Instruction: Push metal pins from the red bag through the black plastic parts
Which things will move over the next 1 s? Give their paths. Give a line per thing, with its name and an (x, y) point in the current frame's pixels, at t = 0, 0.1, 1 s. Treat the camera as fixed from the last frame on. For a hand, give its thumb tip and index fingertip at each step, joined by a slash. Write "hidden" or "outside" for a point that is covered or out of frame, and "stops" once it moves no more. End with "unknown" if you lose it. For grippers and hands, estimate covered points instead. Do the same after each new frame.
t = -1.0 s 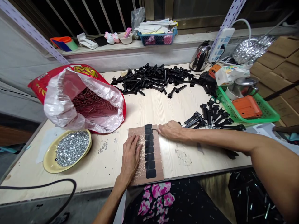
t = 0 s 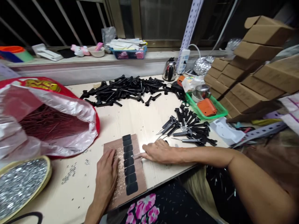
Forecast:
black plastic part with metal pin: (152, 153) (164, 136) (163, 119)
right hand: (142, 156)/(148, 149) (154, 139)/(157, 136) (164, 124)/(161, 119)

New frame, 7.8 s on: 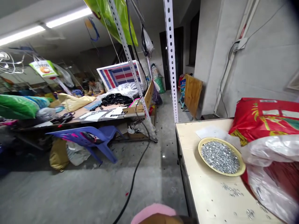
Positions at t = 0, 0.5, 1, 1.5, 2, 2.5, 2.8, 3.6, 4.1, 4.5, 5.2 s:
bunch of black plastic parts: hidden hidden hidden outside outside outside outside (255, 185) (254, 189) (267, 204) (252, 188)

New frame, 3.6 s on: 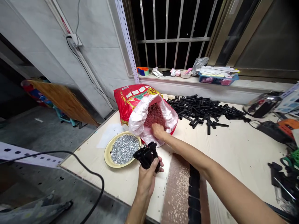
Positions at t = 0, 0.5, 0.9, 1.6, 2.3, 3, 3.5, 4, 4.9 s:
bunch of black plastic parts: (148, 156) (149, 158) (156, 158) (147, 161) (146, 155) (151, 161) (141, 156) (149, 155) (140, 154)
thin metal pin: hidden (168, 142) (173, 146) hidden hidden hidden hidden hidden hidden
left hand: (158, 160)/(158, 158) (161, 162)/(160, 158) (167, 165)/(166, 161) (160, 169)/(160, 164) (157, 160)/(158, 159) (160, 166)/(161, 165) (152, 161)/(152, 158) (159, 161)/(160, 158) (150, 158)/(149, 155)
right hand: (149, 133)/(151, 130) (173, 148)/(169, 144) (170, 152)/(168, 151) (155, 128)/(155, 131) (157, 133)/(155, 128) (153, 128)/(147, 131) (155, 133)/(154, 131) (153, 143)/(151, 137) (147, 128)/(148, 126)

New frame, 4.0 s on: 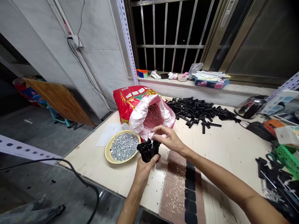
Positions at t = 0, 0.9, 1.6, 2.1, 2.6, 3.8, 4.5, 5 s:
bunch of black plastic parts: (149, 150) (140, 149) (150, 147) (146, 153) (142, 150) (145, 138) (163, 142) (166, 139)
left hand: (158, 155)/(158, 153) (150, 152)/(149, 150) (160, 153)/(157, 153) (156, 157)/(156, 160) (151, 154)/(151, 158) (158, 145)/(156, 144) (171, 146)/(169, 141) (174, 146)/(170, 144)
right hand: (154, 138)/(151, 133) (146, 127)/(147, 125) (155, 137)/(156, 138) (153, 127)/(152, 128) unknown

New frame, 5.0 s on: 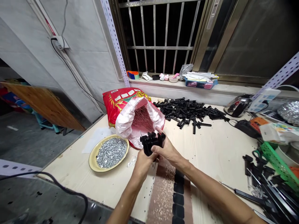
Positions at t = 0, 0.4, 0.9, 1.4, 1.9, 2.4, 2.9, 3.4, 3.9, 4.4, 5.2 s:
bunch of black plastic parts: (152, 143) (161, 143) (175, 139) (177, 131) (187, 136) (180, 138) stops
black plastic part with metal pin: hidden hidden hidden hidden hidden hidden (203, 177) (208, 165) (206, 169) (188, 167) (190, 169)
left hand: (161, 150)/(158, 148) (163, 152)/(161, 143) (156, 144)/(155, 140) (176, 139)/(176, 136) (184, 143)/(188, 136) (176, 142)/(178, 132) (199, 166)/(217, 161) (146, 165)/(147, 160) (144, 161)/(146, 160) (148, 158)/(148, 159) (164, 161)/(164, 161)
right hand: (152, 147)/(152, 134) (158, 149)/(156, 141) (167, 141)/(165, 137) (172, 128)/(171, 128) (186, 133)/(185, 136) (199, 137)/(197, 135) (183, 151)/(180, 147) (200, 152)/(197, 149) (196, 157)/(194, 155) (179, 163)/(173, 159) (172, 165)/(170, 164)

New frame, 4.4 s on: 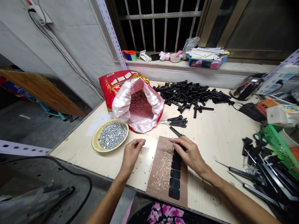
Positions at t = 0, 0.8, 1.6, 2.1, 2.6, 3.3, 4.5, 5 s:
black plastic part with metal pin: (184, 149) (186, 150) (190, 153) (189, 154) (191, 153) (193, 155) (199, 166) (198, 159)
left hand: (145, 141)/(146, 142) (160, 143)/(161, 143) (168, 143)/(168, 145) (167, 144)/(168, 145) (168, 144)/(168, 146) (172, 146)/(172, 148) (171, 156)/(172, 146) (171, 155)/(172, 146)
right hand: (175, 145)/(170, 141) (169, 147)/(167, 146) (175, 148)/(172, 147) (174, 148)/(173, 147) (176, 148)/(173, 147) (181, 150)/(177, 149) (187, 161)/(186, 164) (188, 156)/(186, 159)

